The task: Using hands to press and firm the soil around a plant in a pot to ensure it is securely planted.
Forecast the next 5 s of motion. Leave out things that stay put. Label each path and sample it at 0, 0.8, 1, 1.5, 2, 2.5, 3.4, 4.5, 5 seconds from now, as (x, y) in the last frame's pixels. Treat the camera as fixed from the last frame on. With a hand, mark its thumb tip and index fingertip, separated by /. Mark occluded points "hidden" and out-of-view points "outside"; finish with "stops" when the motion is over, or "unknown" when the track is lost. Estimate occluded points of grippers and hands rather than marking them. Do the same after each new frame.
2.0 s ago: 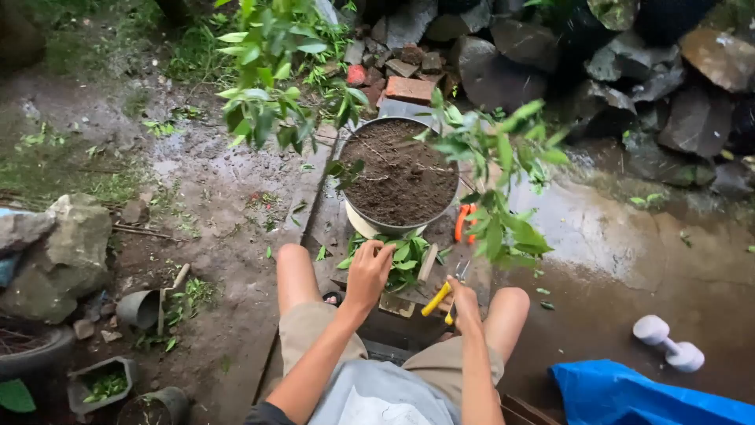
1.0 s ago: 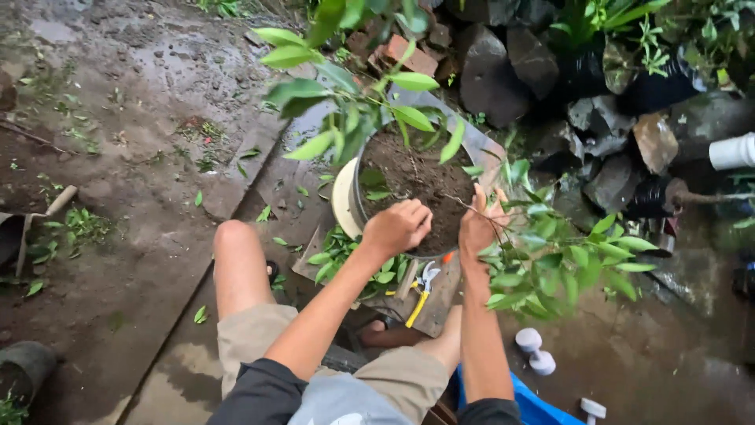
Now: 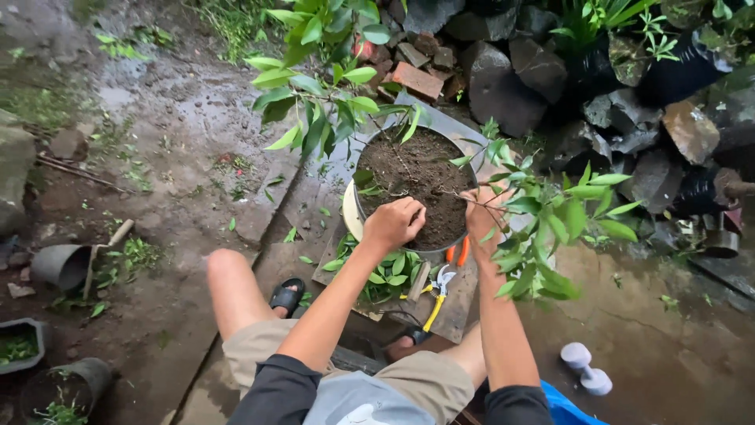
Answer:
left hand: (422, 214)/(418, 213) (421, 211)/(416, 210) (422, 210)/(416, 209) (428, 218)/(434, 210) (428, 214)/(428, 210) (349, 212)/(358, 211) (360, 173)/(356, 183) (352, 178)/(348, 175) (375, 188)/(369, 182)
right hand: (460, 198)/(465, 199) (452, 193)/(454, 196) (461, 193)/(460, 192) (441, 211)/(442, 212) (445, 203)/(440, 207) (450, 202)/(446, 213) (443, 203)/(439, 211) stops

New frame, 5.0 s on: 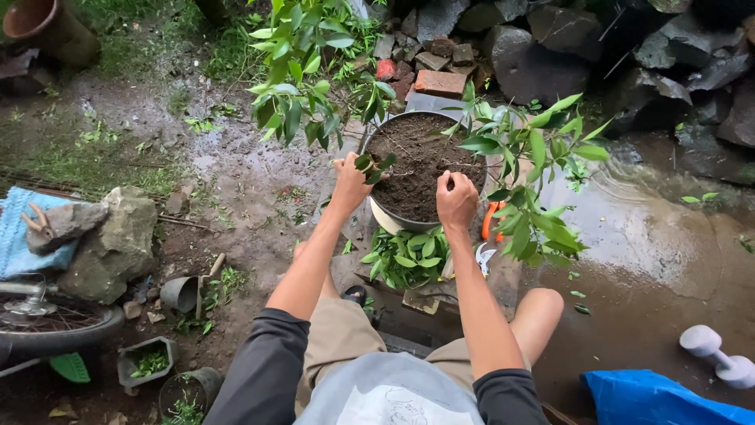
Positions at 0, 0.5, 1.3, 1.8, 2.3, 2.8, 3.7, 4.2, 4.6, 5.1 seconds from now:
left hand: (382, 175)/(374, 172) (390, 170)/(377, 161) (390, 157)/(388, 158) (376, 161)/(385, 151) (377, 175)/(372, 174) (376, 188)/(372, 195) (368, 176)/(357, 171) (370, 175)/(367, 175) stops
right hand: (445, 175)/(445, 184) (446, 174)/(443, 184) (447, 173)/(446, 184) (446, 173)/(444, 185) (446, 175)/(445, 186) (447, 175)/(444, 183) (403, 210)/(411, 194) (421, 212)/(424, 199) (418, 214)/(436, 188) (432, 186)/(427, 166)

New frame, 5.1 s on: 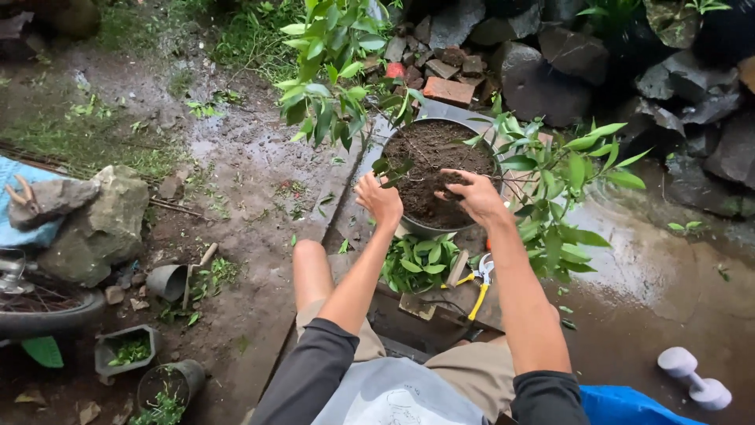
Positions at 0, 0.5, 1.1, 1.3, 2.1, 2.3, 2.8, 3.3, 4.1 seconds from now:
left hand: (381, 173)/(378, 176) (381, 175)/(377, 175) (380, 175)/(377, 174) (382, 176)/(378, 175) (450, 220)/(453, 198) (452, 212)/(457, 189) (438, 222)/(435, 195) (424, 220)/(412, 188) (427, 227)/(419, 194)
right hand: (446, 192)/(441, 172) (452, 187)/(441, 170) (440, 209)/(444, 189) (420, 229)/(439, 204) (450, 212)/(460, 194) (447, 210)/(460, 195) (435, 210)/(446, 187) (417, 226)/(432, 199) (418, 215)/(432, 190)

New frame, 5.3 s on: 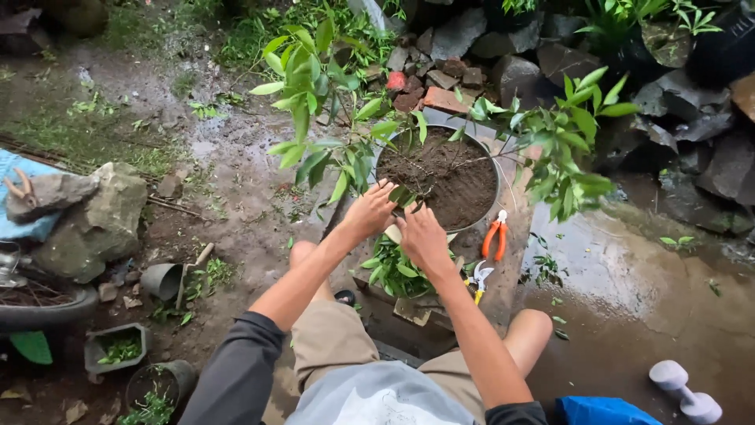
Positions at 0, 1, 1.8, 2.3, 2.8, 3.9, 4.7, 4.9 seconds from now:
left hand: (392, 218)/(399, 198) (395, 228)/(407, 194) (387, 209)/(405, 190) (360, 181)/(385, 174) (385, 220)/(399, 191) (388, 230)/(400, 186) (410, 186)/(400, 162) (411, 186)/(399, 164)
right hand: (394, 221)/(408, 207) (404, 224)/(425, 193) (399, 240)/(409, 209) (414, 237)/(417, 196) (395, 237)/(412, 197) (396, 222)/(416, 198) (394, 214)/(405, 191) (395, 217)/(404, 193)

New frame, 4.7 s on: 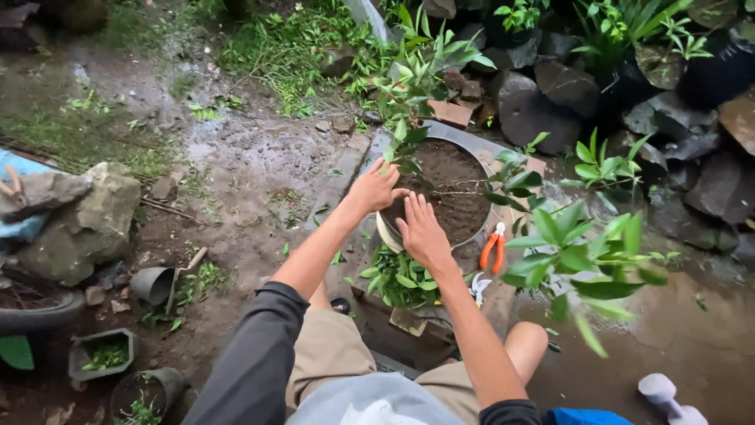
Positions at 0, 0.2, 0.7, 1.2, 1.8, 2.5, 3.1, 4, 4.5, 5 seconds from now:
left hand: (409, 195)/(399, 171) (410, 195)/(399, 173) (399, 210)/(394, 194) (401, 211)/(399, 195) (401, 213)/(402, 204) (405, 217)/(405, 199) (417, 229)/(410, 208) (400, 242)/(401, 215) (391, 242)/(398, 215) (398, 251)/(403, 214)
right hand: (394, 223)/(405, 200) (394, 226)/(404, 202) (404, 223)/(406, 199) (414, 216)/(418, 192) (407, 222)/(412, 199) (406, 224)/(404, 202) (432, 226)/(443, 206) (409, 251)/(416, 227) (406, 248)/(408, 228) (419, 251)/(441, 227)

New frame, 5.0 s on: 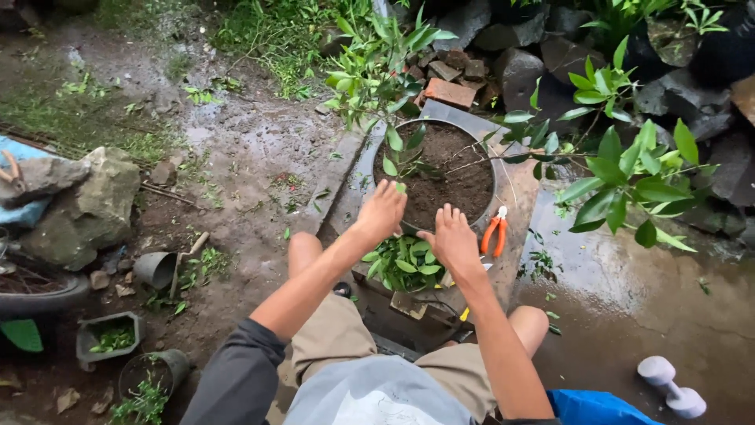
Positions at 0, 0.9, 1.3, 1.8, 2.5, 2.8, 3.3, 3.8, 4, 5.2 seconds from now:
left hand: (397, 235)/(403, 197) (413, 249)/(416, 212) (408, 223)/(421, 220) (410, 207)/(405, 191) (392, 175)/(390, 154) (391, 168)/(391, 154) (387, 169)/(398, 151) (399, 154)/(412, 137) (405, 149)/(420, 130) (424, 152)/(436, 130)
right hand: (418, 235)/(440, 210) (427, 222)/(440, 204) (437, 215)/(451, 192) (412, 211)/(424, 191) (408, 208)/(416, 193) (443, 204)/(461, 186) (459, 182)/(467, 161) (458, 169)/(459, 148) (461, 164)/(456, 141) (442, 148)/(435, 128)

